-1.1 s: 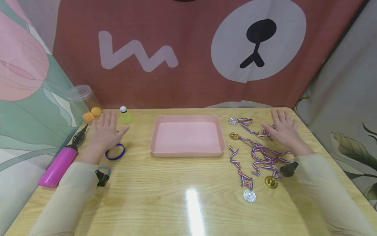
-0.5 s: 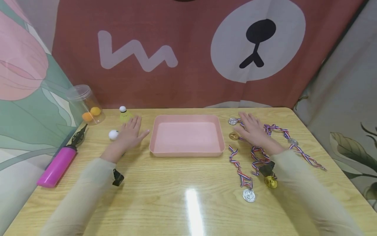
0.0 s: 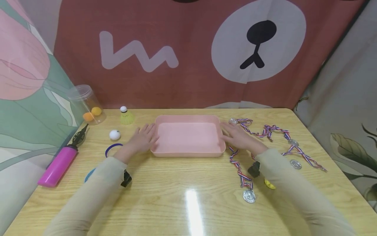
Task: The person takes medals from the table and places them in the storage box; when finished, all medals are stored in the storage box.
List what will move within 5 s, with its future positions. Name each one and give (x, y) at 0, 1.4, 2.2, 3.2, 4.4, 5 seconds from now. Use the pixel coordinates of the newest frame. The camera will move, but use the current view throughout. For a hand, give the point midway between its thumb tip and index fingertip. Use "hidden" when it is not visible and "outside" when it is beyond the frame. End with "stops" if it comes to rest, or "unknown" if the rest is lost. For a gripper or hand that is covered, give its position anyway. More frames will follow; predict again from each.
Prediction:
pink plastic tray: (188, 136) (184, 149) (183, 162) stops
silver medal with striped ribbon: (233, 121) (233, 121) (233, 121) (233, 121) (234, 128) (246, 104)
left hand: (158, 130) (153, 145) (151, 161) (149, 156) unknown
right hand: (223, 129) (220, 143) (221, 157) (234, 121) (235, 125) (250, 100)

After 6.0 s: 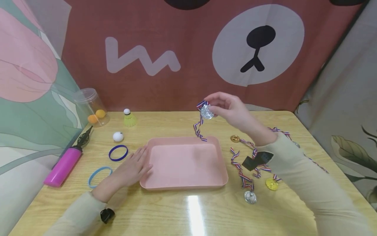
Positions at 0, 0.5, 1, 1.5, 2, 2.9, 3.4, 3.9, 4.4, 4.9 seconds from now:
silver medal with striped ribbon: (207, 112) (176, 134) (159, 149) (158, 179) (156, 182) (151, 183) stops
right hand: (208, 105) (175, 127) (159, 143) (158, 172) (155, 174) (161, 169) (200, 137) (234, 131) (239, 139) (241, 139)

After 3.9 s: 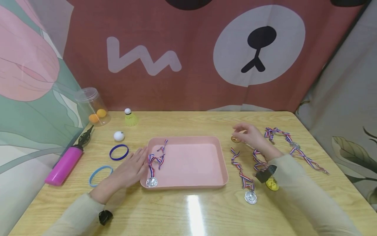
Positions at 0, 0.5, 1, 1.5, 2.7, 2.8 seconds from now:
bronze-gold medal with striped ribbon: (236, 139) (235, 139) (235, 138) (254, 116) (240, 76) hidden
right hand: (234, 131) (239, 139) (241, 140) (259, 118) (246, 68) unknown

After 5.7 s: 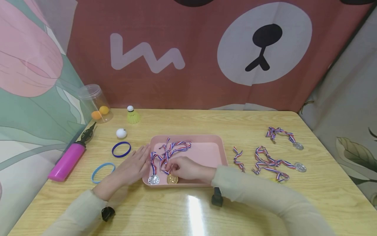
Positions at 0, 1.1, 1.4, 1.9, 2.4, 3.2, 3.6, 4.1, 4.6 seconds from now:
bronze-gold medal with striped ribbon: (173, 179) (165, 180) stops
silver medal with striped ribbon: (253, 197) (253, 197) (253, 197) (253, 197) (253, 197) (250, 195) (251, 196) (258, 179) (268, 154)
right hand: (171, 174) (168, 174) (175, 167) (217, 155) (252, 182) (250, 195) (250, 191) (258, 173) (270, 148)

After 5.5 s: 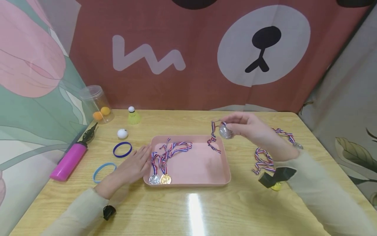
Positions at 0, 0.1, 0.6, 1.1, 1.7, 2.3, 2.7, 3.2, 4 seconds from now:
silver medal with striped ribbon: (226, 131) (217, 133) (187, 137) (178, 164) (179, 179) stops
right hand: (224, 125) (215, 127) (188, 131) (178, 158) (178, 175) (179, 176) (184, 169) (214, 155) (272, 173)

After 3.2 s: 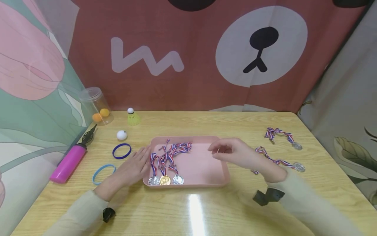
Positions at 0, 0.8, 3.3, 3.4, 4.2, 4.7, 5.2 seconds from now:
yellow-gold medal with striped ribbon: (274, 185) (274, 185) (271, 130) (268, 126) (208, 128) (186, 123) (189, 157)
right hand: (213, 155) (271, 173) (273, 125) (268, 121) (207, 123) (186, 120) (187, 153)

